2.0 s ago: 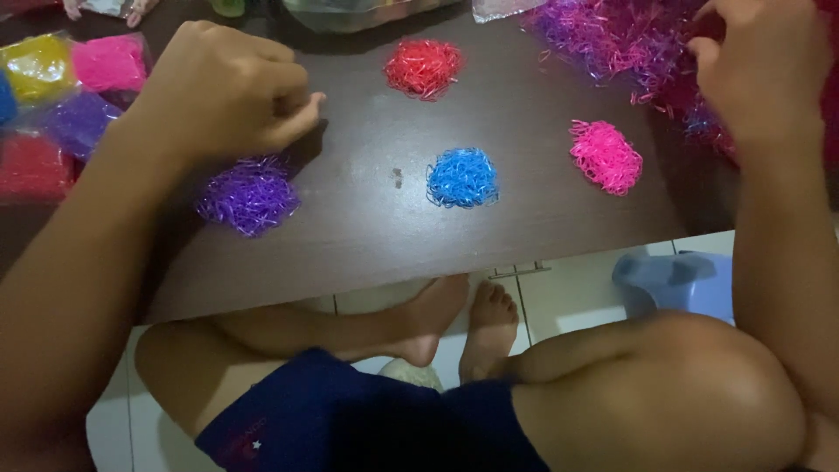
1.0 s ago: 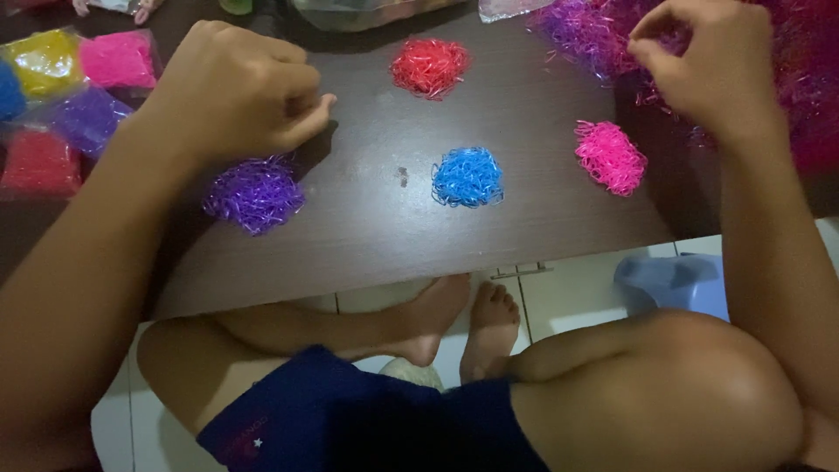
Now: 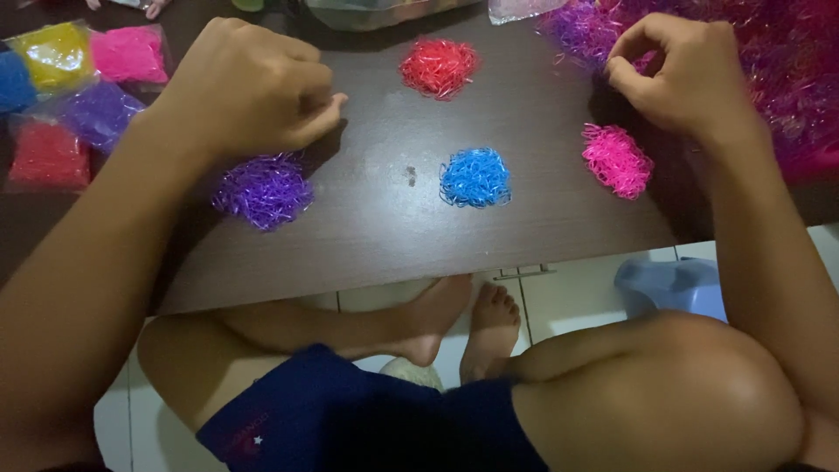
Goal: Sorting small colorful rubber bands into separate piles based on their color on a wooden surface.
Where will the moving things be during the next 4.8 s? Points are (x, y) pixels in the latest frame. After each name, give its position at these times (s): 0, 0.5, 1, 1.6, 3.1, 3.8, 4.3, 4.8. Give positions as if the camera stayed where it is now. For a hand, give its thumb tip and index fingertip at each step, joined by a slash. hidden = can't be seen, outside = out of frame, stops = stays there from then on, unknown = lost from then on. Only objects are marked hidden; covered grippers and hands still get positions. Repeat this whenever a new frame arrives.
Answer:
small blue rubber band: (606, 68) (503, 125) (431, 164) hidden hidden hidden hidden hidden
left hand: (330, 90)/(299, 102) (389, 134)/(393, 106) (412, 155)/(401, 155) (256, 40)/(255, 24) unknown
right hand: (621, 60)/(621, 48) (520, 112)/(521, 104) (450, 163)/(449, 154) (641, 60)/(621, 44) (619, 19)/outside (622, 97)/(613, 82) (681, 98)/(667, 74) (607, 56)/(626, 46)

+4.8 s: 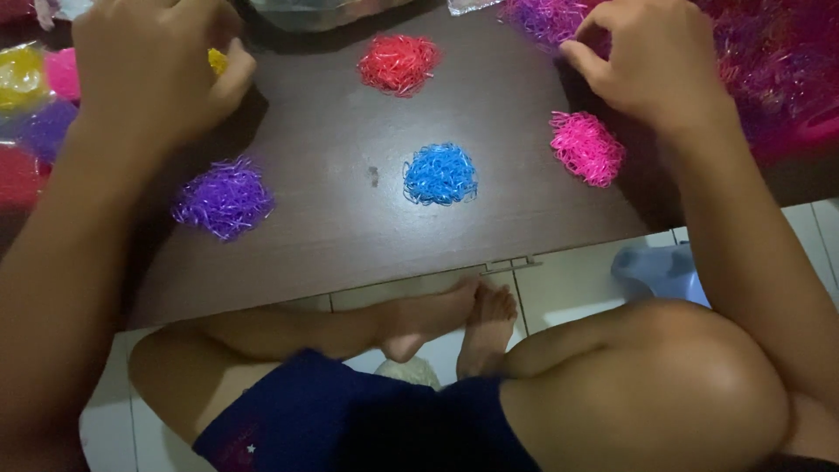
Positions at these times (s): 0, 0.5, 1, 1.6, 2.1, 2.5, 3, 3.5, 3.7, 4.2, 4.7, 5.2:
small blue rubber band: hidden hidden hidden hidden hidden hidden (561, 35) (561, 12) outside outside (556, 21) (451, 144)
right hand: (571, 42)/(589, 30) (595, 23)/(596, 19) (575, 25)/(577, 21) (579, 57)/(575, 40) (586, 36)/(583, 26) (575, 27)/(573, 20) (568, 28)/(572, 20) (571, 9)/(568, 5) outside outside (561, 25)/(563, 15) (468, 146)/(456, 135)

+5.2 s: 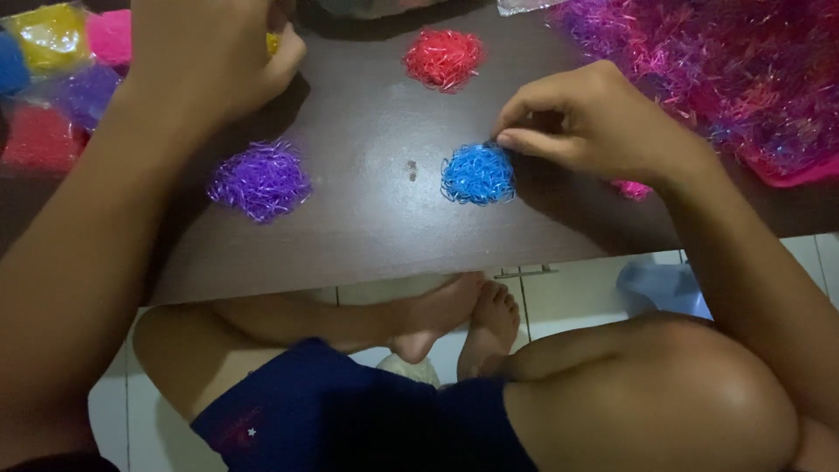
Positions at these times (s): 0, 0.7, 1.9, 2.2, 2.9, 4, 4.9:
pile of pink rubber bands: (633, 187) (633, 187) (620, 167) (618, 161) stops
small purple rubber band: hidden hidden hidden hidden hidden (510, 37) (264, 145)
right hand: (511, 145)/(500, 133) (445, 214)/(431, 194) (586, 207)/(584, 127) (593, 171)/(592, 142) (626, 78)/(627, 67) (514, 45)/(512, 39) (452, 79)/(450, 54)

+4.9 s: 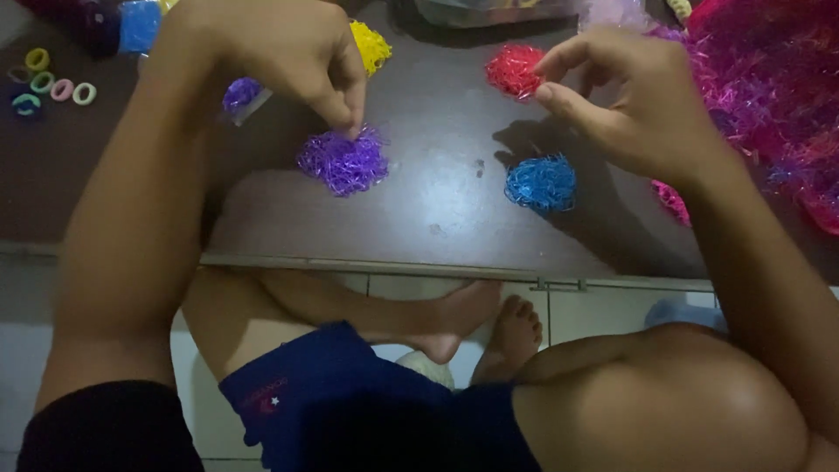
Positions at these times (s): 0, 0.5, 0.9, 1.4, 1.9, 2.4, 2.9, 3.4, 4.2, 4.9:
small rubber band: hidden hidden hidden hidden hidden hidden hidden hidden (756, 145) (685, 115)
left hand: (339, 134)/(354, 129) (384, 134)/(393, 127) (417, 78)/(406, 69) (419, 46)/(402, 50) (410, 47)/(395, 53) (407, 51)/(383, 64) (407, 51)/(386, 60) (404, 47)/(383, 58) (402, 48)/(385, 58) (451, 90)/(456, 78)
right hand: (541, 97)/(543, 74) (568, 98)/(569, 74) (714, 32)/(729, 24) (812, 141)/(774, 116) (826, 179)/(804, 163) outside/(825, 158) (805, 152)/(806, 132) (797, 143)/(805, 132) (780, 147)/(789, 134) (707, 122)/(700, 111)

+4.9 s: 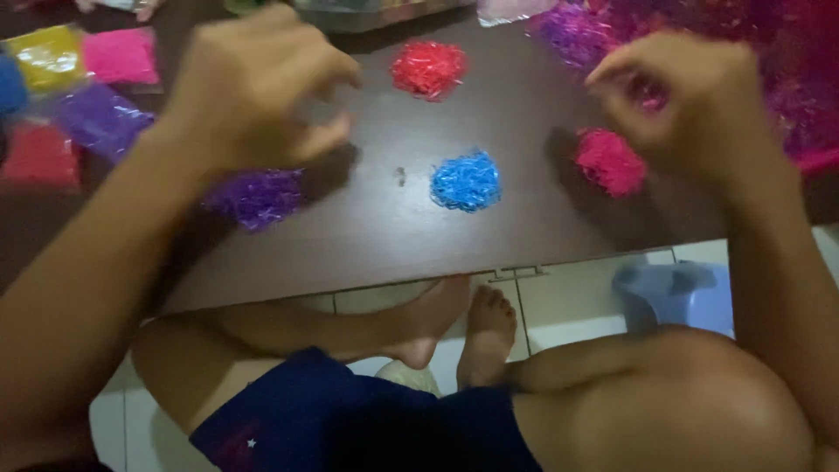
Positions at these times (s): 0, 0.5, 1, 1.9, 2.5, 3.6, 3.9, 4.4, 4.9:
small rubber band: (587, 85) (427, 179) hidden hidden hidden hidden hidden hidden hidden
left hand: (343, 95)/(340, 83) (422, 184)/(414, 172) (339, 63)/(331, 66) unknown
right hand: (610, 90)/(600, 80) (438, 187)/(439, 182) (451, 118)/(450, 107) (660, 28)/(654, 2) (624, 62)/(617, 48) (617, 60)/(621, 50) (624, 54)/(629, 47) (530, 80)/(531, 63) (497, 32)/(493, 18)

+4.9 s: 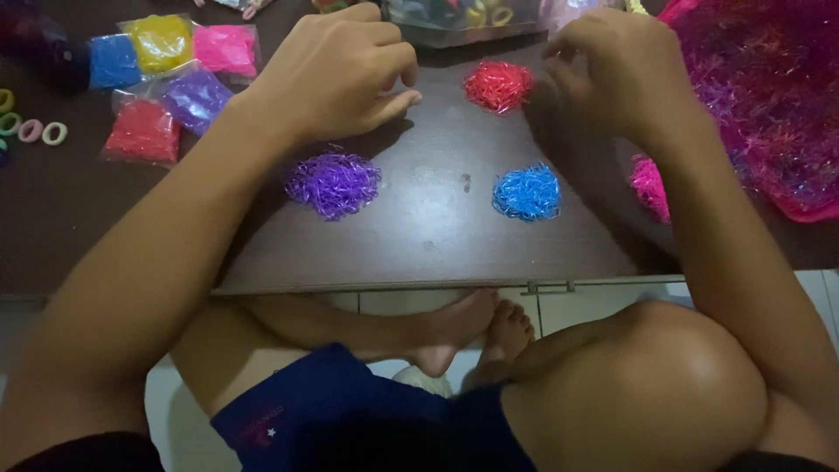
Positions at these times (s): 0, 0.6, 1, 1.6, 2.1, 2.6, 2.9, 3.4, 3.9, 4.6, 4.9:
small pink rubber band: hidden hidden hidden (627, 114) (651, 135) (630, 162) hidden hidden hidden hidden hidden
left hand: (410, 87)/(397, 73) (406, 87)/(397, 70) (402, 86)/(391, 71) (400, 86)/(389, 74) (401, 89)/(388, 74) (400, 85)/(387, 73) (398, 88)/(383, 78) (396, 87)/(381, 77) (398, 93)/(386, 82) stops
right hand: (557, 60)/(555, 47) (674, 94)/(669, 77) (657, 108)/(653, 90) (646, 118)/(655, 98) (669, 143)/(661, 124) (690, 172)/(637, 153) (658, 163)/(643, 149) (643, 167)/(639, 146) (739, 124)/(731, 111) (740, 158)/(736, 146) (731, 163)/(728, 145)

